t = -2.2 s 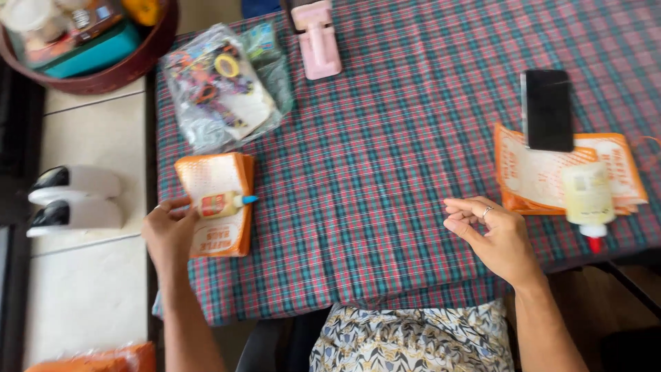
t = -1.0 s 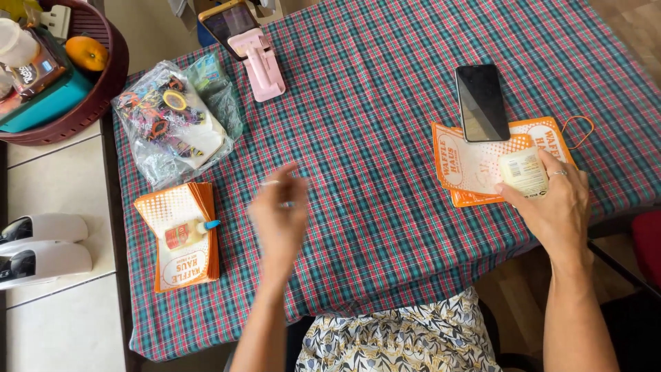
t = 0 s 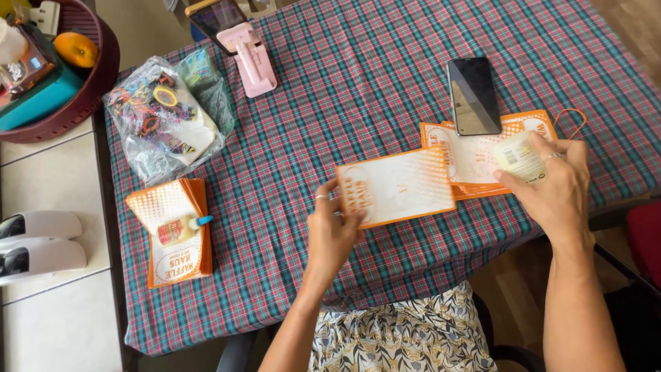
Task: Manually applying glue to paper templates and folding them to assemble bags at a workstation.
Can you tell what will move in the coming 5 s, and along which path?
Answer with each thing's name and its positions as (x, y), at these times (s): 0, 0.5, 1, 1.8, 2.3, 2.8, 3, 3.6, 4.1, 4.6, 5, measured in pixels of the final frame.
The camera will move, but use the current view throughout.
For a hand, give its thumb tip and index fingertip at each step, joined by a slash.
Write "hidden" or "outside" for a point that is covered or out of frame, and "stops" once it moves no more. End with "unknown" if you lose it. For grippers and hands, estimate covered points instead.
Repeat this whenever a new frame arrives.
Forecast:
large glue bottle with red cap: (522, 159) (510, 159) (502, 162) (505, 165) (510, 160) (544, 152) (544, 164) (426, 195) (419, 182) (436, 219) (414, 235)
orange and white paper bag template: (397, 187) (343, 214) (344, 213) (347, 215) (346, 200) (349, 204) (346, 209) (344, 212) (344, 211) (347, 219) (342, 220)
left hand: (361, 212)/(339, 183) (349, 252)/(354, 229) (349, 240)/(348, 231) (352, 215)/(345, 218) (353, 241)/(371, 211) (352, 223)/(363, 197) (350, 222)/(358, 202) (373, 227)/(358, 188) (378, 235)/(358, 188) (380, 235)/(359, 192) (358, 216)/(351, 233)
right hand: (500, 180)/(534, 133) (506, 178)/(536, 142) (496, 181)/(515, 156) (416, 231)/(385, 229) (524, 172)/(555, 140) (542, 173)/(551, 152) (539, 182)/(551, 139) (417, 204)/(434, 187) (409, 189)/(430, 179) (428, 231)/(442, 209) (409, 244)/(422, 234)

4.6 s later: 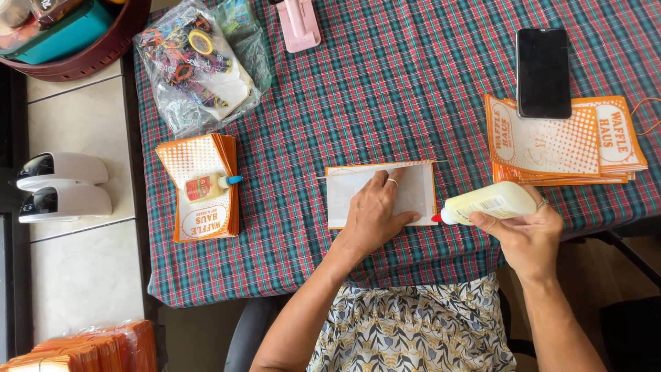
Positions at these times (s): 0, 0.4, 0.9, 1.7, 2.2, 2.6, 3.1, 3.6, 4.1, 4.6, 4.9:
large glue bottle with red cap: (490, 204) (461, 220) (364, 227) (564, 158) (541, 166) stops
orange and white paper bag template: (381, 195) (380, 195) (381, 194) (383, 193) (386, 194) (380, 195) (378, 195) (380, 198) (335, 189) (268, 170) (267, 173)
left hand: (417, 215)/(400, 167) (404, 192)/(390, 209) (382, 161)/(402, 182) (346, 231)/(346, 222) (351, 235)/(350, 219) (401, 205)/(397, 182) (382, 225)/(317, 168) (403, 264)/(370, 184) (364, 223)/(318, 194) (313, 187)/(257, 183) (293, 192)/(258, 178)
right hand: (474, 216)/(492, 194) (451, 228)/(467, 218) (361, 232)/(375, 215) (579, 154)/(606, 145) (438, 202)/(431, 181) (418, 213)/(420, 165) (412, 225)/(418, 163) (412, 245)/(405, 186) (520, 169)/(520, 160) (534, 149)/(529, 140) (531, 142)/(541, 139)

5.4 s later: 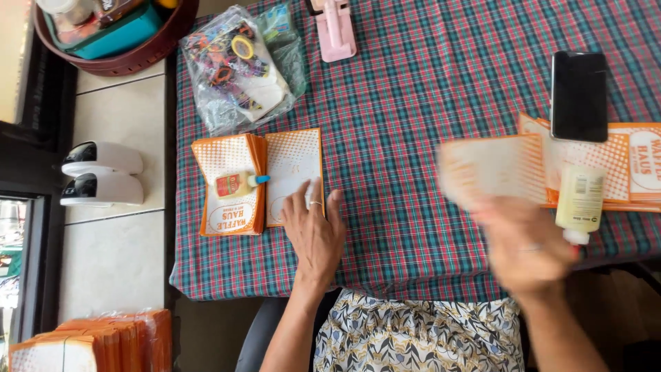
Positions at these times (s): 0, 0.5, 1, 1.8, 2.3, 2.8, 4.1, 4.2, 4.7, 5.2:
large glue bottle with red cap: (580, 200) (580, 200) (628, 205) (536, 178) (526, 174) (542, 211) (607, 200) (608, 199) (597, 201) (597, 201)
orange and white paper bag template: (494, 172) (416, 199) stops
left hand: (337, 194)/(318, 180) (426, 236)/(421, 214) (411, 210)/(410, 213) (430, 209)/(432, 181) (435, 211)/(430, 184) (423, 207)/(422, 219) (416, 251)/(420, 255) (397, 239)/(403, 234) (387, 237)/(394, 226) (386, 238)/(393, 228)
right hand: (496, 213)/(483, 208) (549, 194)/(571, 186) (602, 206)/(616, 189) (509, 188)/(532, 174) (502, 180)/(526, 160) (523, 218)/(543, 200) (618, 193)/(643, 185) (621, 196)/(645, 184) (465, 230)/(460, 221) (465, 229)/(462, 221)

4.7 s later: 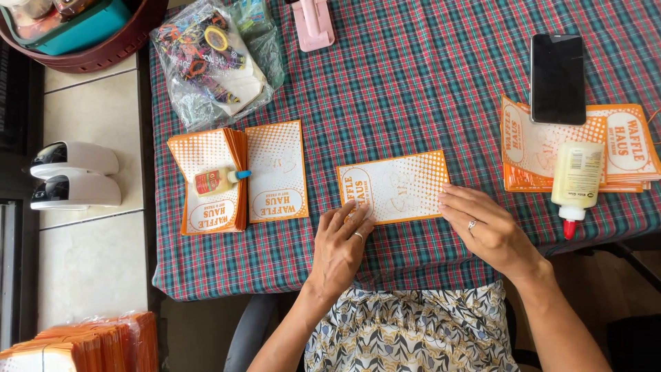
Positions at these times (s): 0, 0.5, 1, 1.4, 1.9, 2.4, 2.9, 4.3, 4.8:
orange and white paper bag template: (395, 188) (394, 186) (393, 186) (392, 185) (393, 187) (394, 187) (393, 187) (292, 154) (271, 164)
orange and white paper bag template: (553, 142) (553, 142) (553, 142) (553, 142) (553, 142) (553, 142) (553, 142) (435, 165) (401, 197)
left hand: (367, 226)/(373, 215) (366, 228)/(373, 217) (367, 227)/(372, 216) (369, 226)/(371, 217) (376, 221)/(361, 213) (401, 181)/(401, 155) (324, 204)/(324, 166) (332, 183)/(317, 160) (346, 193)/(341, 176)
right hand: (444, 216)/(438, 206) (444, 215)/(440, 207) (443, 213)/(440, 206) (443, 213)/(438, 203) (445, 211)/(438, 151) (447, 213)/(439, 153) (446, 213)/(437, 149) (417, 204)/(406, 201) (469, 188)/(467, 185)

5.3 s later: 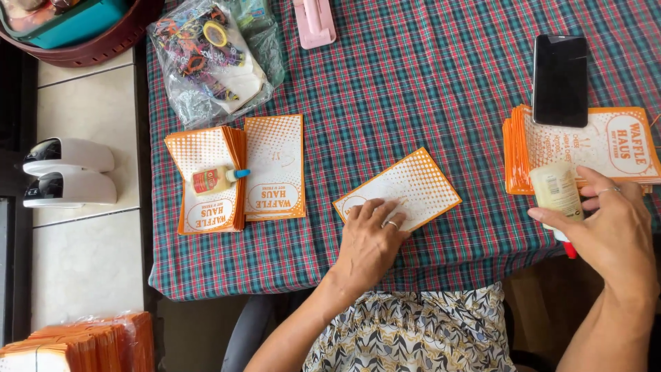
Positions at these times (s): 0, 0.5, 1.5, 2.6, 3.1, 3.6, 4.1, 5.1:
large glue bottle with red cap: (558, 196) (564, 182) (482, 152) (442, 221) (429, 213) (612, 173) (591, 166) (591, 166)
orange and white paper bag template: (399, 196) (392, 197) (384, 192) (386, 195) (387, 194) (400, 204) stops
left hand: (410, 231)/(403, 214) (388, 221)/(410, 204) (418, 205)/(402, 169) (401, 186)/(416, 180) (389, 179)/(410, 192) (433, 248)/(431, 221) (376, 235)/(381, 236) (376, 237)/(378, 230)
right hand: (534, 219)/(582, 169) (561, 189)/(571, 169) (471, 159)/(494, 146) (442, 228)/(457, 212) (430, 223)/(455, 196) (621, 162)/(636, 147) (456, 230)/(449, 233) (442, 232)/(442, 199)

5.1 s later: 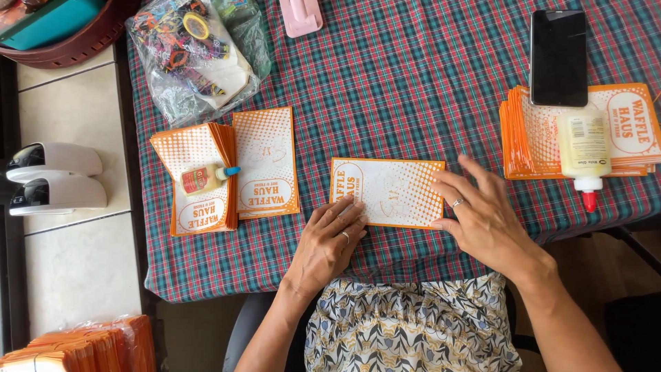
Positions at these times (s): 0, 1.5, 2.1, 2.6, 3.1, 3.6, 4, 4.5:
large glue bottle with red cap: (585, 146) (585, 146) (585, 146) (467, 186) (450, 184) stops
small glue bottle with blue cap: (203, 178) (203, 178) (203, 178) (203, 178) (206, 178) (195, 172) (105, 197) (179, 174)
orange and white paper bag template: (387, 192) (408, 253) (265, 155) (274, 151) (274, 151) (271, 173) (259, 157) (200, 176)
left hand: (367, 228)/(368, 222) (380, 276)/(412, 245) (312, 157)/(268, 140) (356, 146)/(339, 131) (196, 206)/(190, 165) (193, 187)/(183, 166) (119, 204)/(98, 188) (173, 189)/(164, 172)
right hand: (434, 221)/(433, 187) (481, 203)/(482, 174) (551, 184)/(599, 156) (474, 220)/(493, 183) (335, 156)/(331, 129) (277, 154)/(271, 112) (260, 138)/(263, 103) (195, 151)/(179, 124)

